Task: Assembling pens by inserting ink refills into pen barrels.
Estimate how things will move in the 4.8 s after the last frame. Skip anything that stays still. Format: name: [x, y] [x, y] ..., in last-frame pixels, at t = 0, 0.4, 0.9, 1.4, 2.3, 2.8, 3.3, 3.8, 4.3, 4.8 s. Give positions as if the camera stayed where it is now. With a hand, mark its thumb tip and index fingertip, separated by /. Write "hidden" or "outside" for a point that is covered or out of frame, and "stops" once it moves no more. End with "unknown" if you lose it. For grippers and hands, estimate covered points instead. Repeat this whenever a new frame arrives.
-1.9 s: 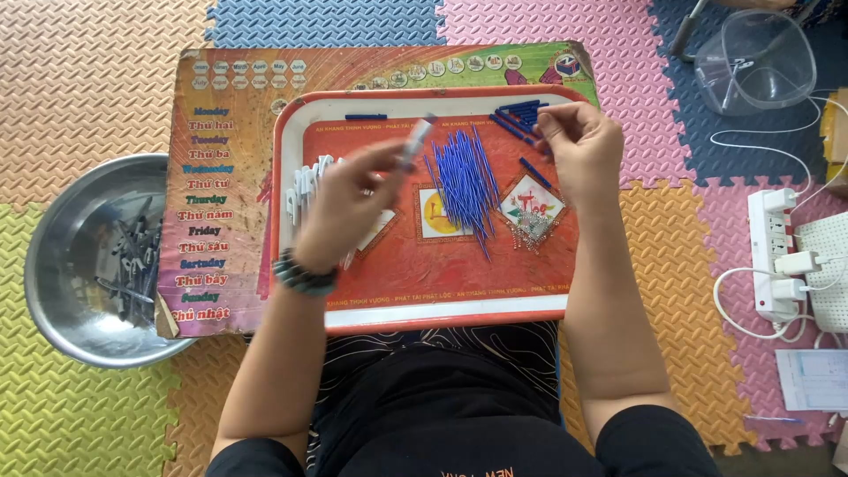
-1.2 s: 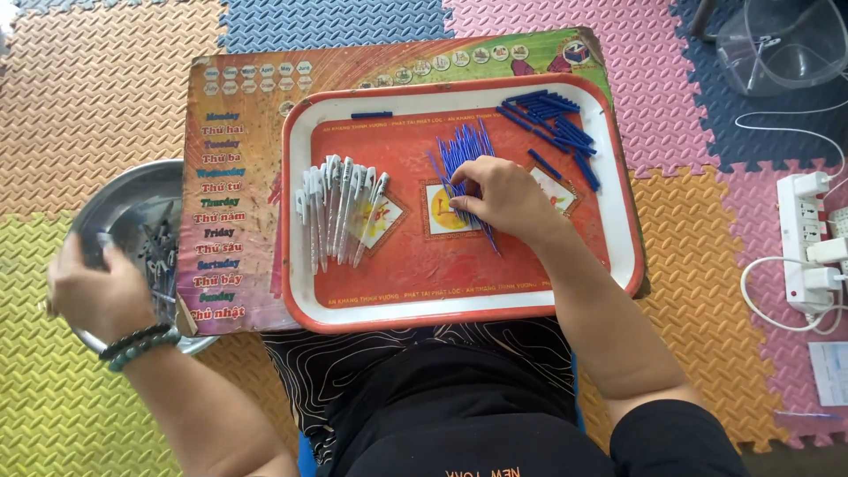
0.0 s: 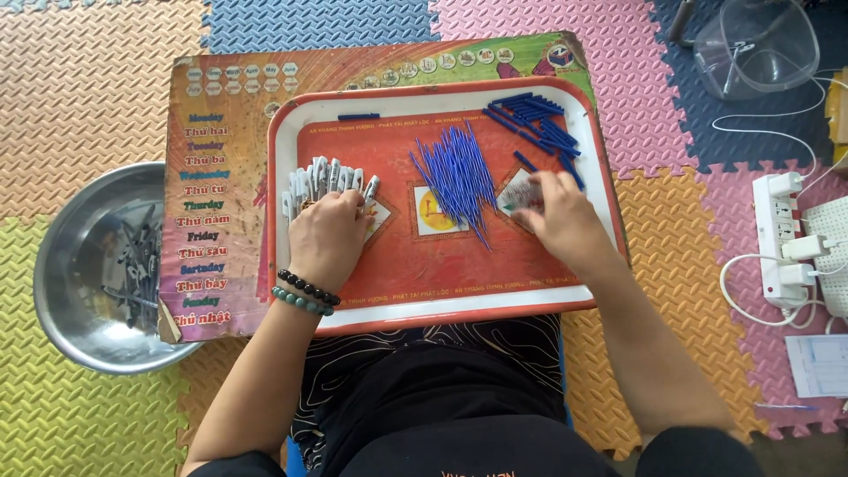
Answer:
clear pen barrel with white clip: hidden hidden [359, 188] [402, 187] [426, 193] [427, 196] [412, 179] [414, 185] [431, 198] [432, 197]
pile of small metal springs: [527, 209] [491, 133] stops
thin blue ink refill: hidden hidden hidden hidden hidden hidden hidden [447, 138] [480, 98] [465, 109]
left hand: [367, 222]/[358, 209] [367, 221]/[359, 211] [354, 204]/[352, 194] [398, 205]/[405, 183] [426, 201]/[433, 171] [426, 202]/[433, 173] [409, 183]/[414, 154] [420, 181]/[422, 164] [434, 202]/[443, 184] [433, 202]/[443, 182]
right hand: [518, 214]/[530, 183] [489, 153]/[498, 114] [584, 281]/[579, 263] [503, 157]/[511, 148] [439, 129]/[446, 118] [438, 146]/[440, 140] [440, 198]/[448, 189] [447, 149]/[452, 148] [471, 112]/[490, 76] [460, 122]/[471, 90]

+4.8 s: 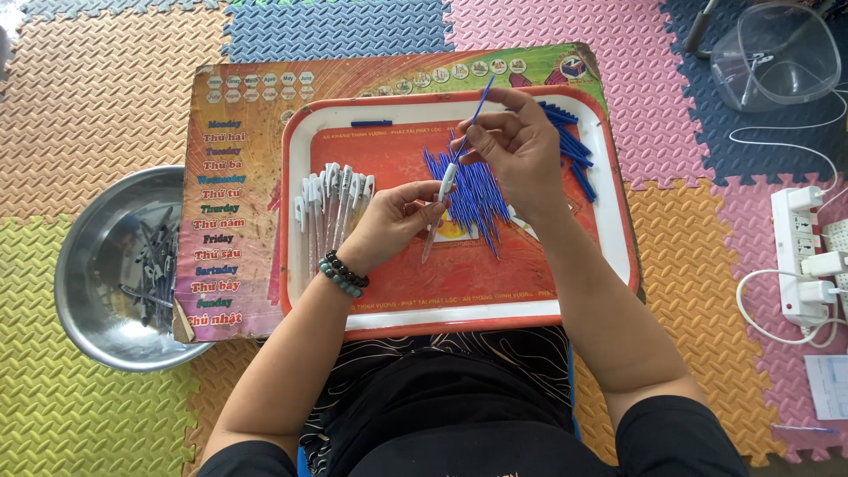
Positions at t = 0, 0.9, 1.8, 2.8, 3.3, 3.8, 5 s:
clear pen barrel with white clip: [441, 203] [433, 194] [434, 201] [442, 210] [441, 207] [437, 203] [431, 184]
dark blue pen plunger: hidden hidden [466, 140] [473, 133] [464, 144] [460, 143] [452, 157]
left hand: [442, 208]/[453, 188] [437, 197]/[442, 174] [436, 205]/[433, 154] [446, 214]/[448, 174] [444, 213]/[446, 172] [441, 208]/[446, 170] [427, 194]/[436, 166]
right hand: [469, 130]/[481, 98] [529, 145]/[532, 139] [466, 130]/[464, 117] [474, 122]/[478, 103] [459, 135]/[463, 115] [461, 140]/[460, 119] [460, 150]/[454, 144]

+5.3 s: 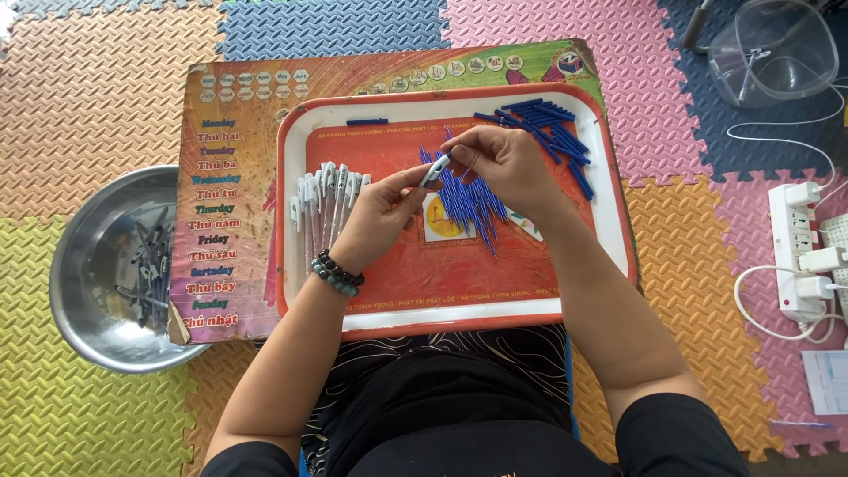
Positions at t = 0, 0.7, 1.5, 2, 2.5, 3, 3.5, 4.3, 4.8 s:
clear pen barrel with white clip: [427, 182] [429, 183] [430, 185] [413, 182] [135, 219] hidden hidden hidden hidden
clear pen barrel with white clip: hidden hidden hidden hidden hidden hidden hidden [361, 193] [437, 202]
dark blue pen plunger: [448, 155] hidden hidden [422, 140] hidden hidden hidden hidden hidden
left hand: [423, 193]/[432, 166] [425, 197]/[432, 168] [426, 198]/[436, 168] [414, 187]/[419, 156] [150, 226]/[127, 204] [284, 178]/[283, 169] [353, 219]/[345, 215] [366, 199]/[352, 194] [447, 205]/[442, 175]
right hand: [456, 151]/[447, 149] [450, 152]/[453, 165] [453, 150]/[447, 158] [498, 116]/[490, 114] [501, 151]/[510, 152] [509, 147]/[502, 139] [491, 128]/[490, 122] [465, 140]/[467, 134] [456, 144]/[456, 139]

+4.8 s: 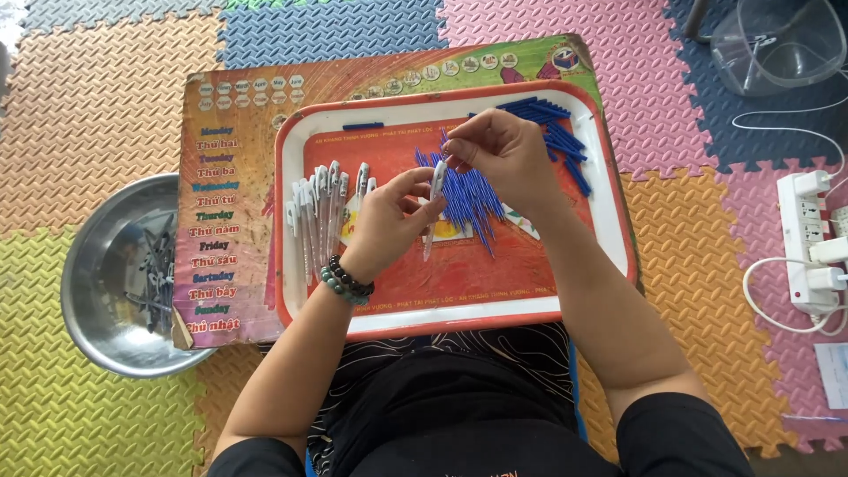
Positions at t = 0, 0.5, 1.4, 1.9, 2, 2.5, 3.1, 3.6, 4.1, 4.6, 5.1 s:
clear pen barrel with white clip: [433, 200] [429, 205] [432, 209] [435, 210] [433, 207] [425, 197] [422, 196] [423, 195] [428, 191] [425, 188] [423, 183]
thin blue ink refill: hidden hidden [482, 126] [455, 159] hidden hidden hidden hidden hidden hidden hidden
dark blue pen plunger: hidden hidden hidden hidden hidden [485, 118] [481, 119] [454, 159] [452, 151] [447, 157] [446, 157]
left hand: [444, 204]/[438, 174] [438, 206]/[436, 177] [437, 217]/[441, 187] [440, 219]/[441, 184] [440, 217]/[440, 181] [433, 206]/[431, 173] [427, 204]/[425, 167] [428, 205]/[429, 174] [429, 201]/[432, 174] [426, 198]/[428, 174] [424, 192]/[422, 168]
right hand: [449, 142]/[449, 136] [440, 159]/[440, 156] [505, 93]/[510, 85] [461, 128]/[471, 110] [445, 148]/[451, 140] [499, 116]/[497, 111] [481, 118]/[482, 119] [464, 157]/[461, 138] [458, 137]/[459, 127] [450, 149]/[453, 139] [447, 156]/[444, 149]

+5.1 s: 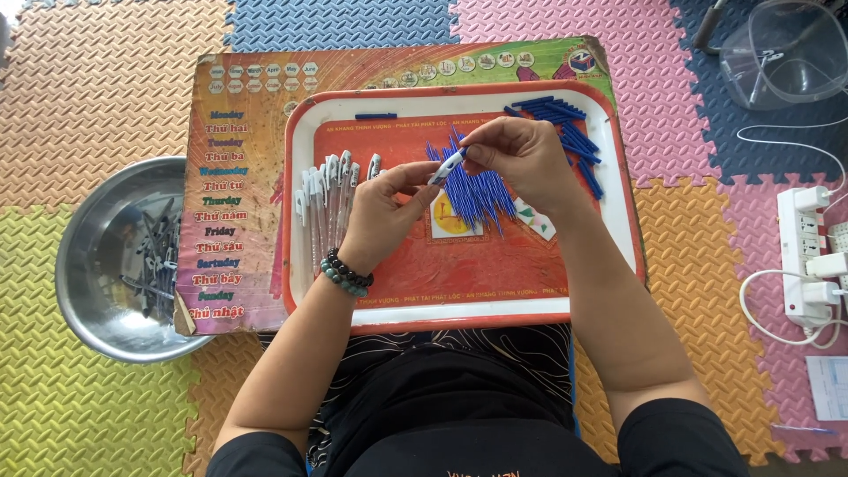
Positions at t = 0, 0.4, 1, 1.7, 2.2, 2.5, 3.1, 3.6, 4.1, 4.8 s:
clear pen barrel with white clip: [439, 176] [439, 177] [440, 179] [211, 162] hidden hidden hidden hidden hidden hidden
clear pen barrel with white clip: hidden hidden hidden [369, 196] [369, 196] [369, 196] [366, 182] [443, 150] [448, 154] [435, 152]
left hand: [438, 186]/[437, 161] [437, 187]/[439, 166] [437, 190]/[438, 165] [220, 156]/[208, 147] [152, 217]/[119, 201] [352, 193]/[351, 185] [371, 205]/[359, 190] [445, 174]/[441, 154] [461, 166]/[461, 171] [439, 160]/[441, 146]
right hand: [465, 150]/[462, 143] [464, 151]/[462, 145] [467, 150]/[461, 143] [511, 139]/[510, 137] [497, 169]/[502, 166] [501, 168]/[496, 158] [507, 143]/[503, 135] [497, 139]/[500, 137] [466, 163]/[468, 156] [484, 125]/[489, 110]

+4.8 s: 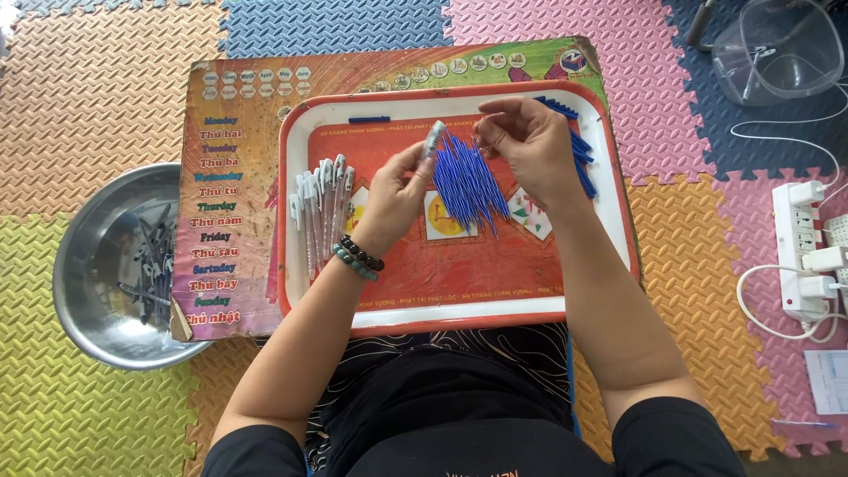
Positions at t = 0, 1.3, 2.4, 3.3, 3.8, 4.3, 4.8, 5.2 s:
clear pen barrel with white clip: [428, 152] [424, 152] [449, 182] [435, 170] [448, 174] [444, 169] [441, 166] [440, 162]
dark blue pen plunger: hidden hidden hidden [507, 116] [489, 114] [477, 127] [471, 135] [462, 143]
left hand: [432, 160]/[434, 146] [426, 157]/[431, 136] [452, 192]/[460, 166] [439, 175]/[440, 151] [448, 187]/[455, 161] [447, 182]/[452, 159] [440, 174]/[445, 151] [438, 173]/[442, 152]
right hand: [475, 124]/[480, 109] [471, 177]/[478, 173] [485, 119]/[484, 109] [512, 116]/[518, 115] [487, 111]/[495, 87] [476, 123]/[481, 107] [479, 122]/[476, 116] [465, 137]/[460, 134]

